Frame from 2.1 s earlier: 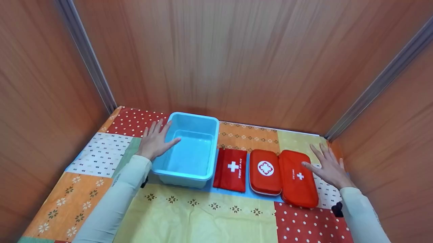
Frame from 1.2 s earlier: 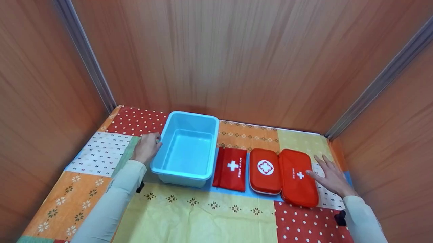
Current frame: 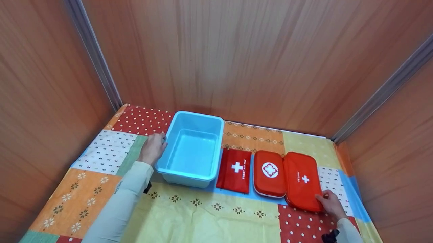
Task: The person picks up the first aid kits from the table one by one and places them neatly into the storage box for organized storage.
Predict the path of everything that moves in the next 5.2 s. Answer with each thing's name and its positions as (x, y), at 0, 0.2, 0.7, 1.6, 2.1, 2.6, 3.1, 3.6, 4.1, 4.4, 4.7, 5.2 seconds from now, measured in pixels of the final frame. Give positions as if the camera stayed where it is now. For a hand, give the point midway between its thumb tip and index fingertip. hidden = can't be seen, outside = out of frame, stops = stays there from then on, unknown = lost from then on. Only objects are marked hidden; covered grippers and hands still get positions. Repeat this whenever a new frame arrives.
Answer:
large red zippered first aid bag: (303, 181) (304, 181) (305, 183) (312, 175) (308, 166) (296, 154) (284, 145) (265, 139) (245, 133) (237, 133) (226, 134) (214, 136)
right hand: (314, 196) (316, 195) (319, 195) (328, 188) (325, 179) (313, 166) (300, 157) (281, 149) (263, 143) (254, 141) (244, 140) (229, 141)

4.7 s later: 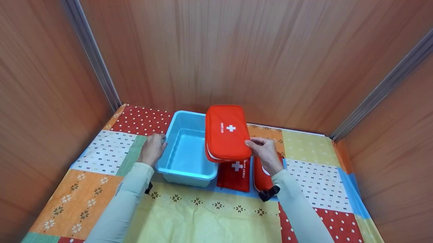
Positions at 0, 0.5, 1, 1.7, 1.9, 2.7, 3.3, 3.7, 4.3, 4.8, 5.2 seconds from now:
large red zippered first aid bag: (227, 132) (214, 135) (205, 139) (196, 149) (194, 152) stops
right hand: (244, 139) (230, 140) (219, 142) (207, 149) (206, 151) (214, 150) (241, 153) (263, 157) (284, 176) (278, 184) (278, 185)

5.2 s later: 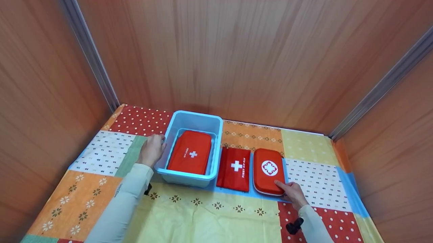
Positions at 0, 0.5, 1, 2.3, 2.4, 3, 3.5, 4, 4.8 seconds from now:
red hard first aid case with round emblem: (269, 171) (268, 171) (268, 170) (275, 153) (276, 151) (267, 142) (245, 136) (222, 134) (199, 144)
right hand: (277, 185) (276, 183) (278, 181) (288, 164) (289, 161) (281, 153) (260, 145) (237, 141) (213, 144)

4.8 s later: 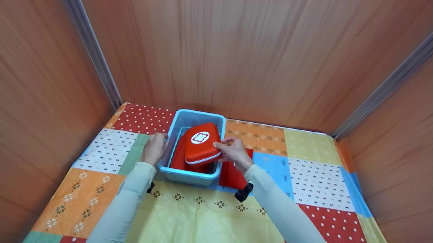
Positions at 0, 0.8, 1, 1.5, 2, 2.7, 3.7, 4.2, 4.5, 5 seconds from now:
red hard first aid case with round emblem: (202, 142) (196, 148) (199, 154) stops
flat red first aid pouch: (234, 171) (234, 171) (234, 171) (234, 171) (234, 171) (234, 171) (237, 167) (238, 166) (240, 163) (249, 150)
right hand: (216, 143) (209, 150) (211, 150) (228, 150) (260, 156) (252, 176) (245, 182) (247, 178) (248, 175) (257, 162)

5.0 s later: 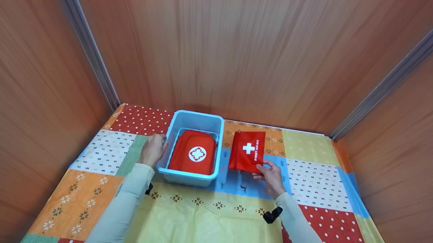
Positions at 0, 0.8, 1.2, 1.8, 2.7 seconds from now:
flat red first aid pouch: (247, 151) (245, 139) (226, 137) (208, 143) (198, 150)
right hand: (256, 163) (254, 151) (236, 148) (216, 150) (214, 155)

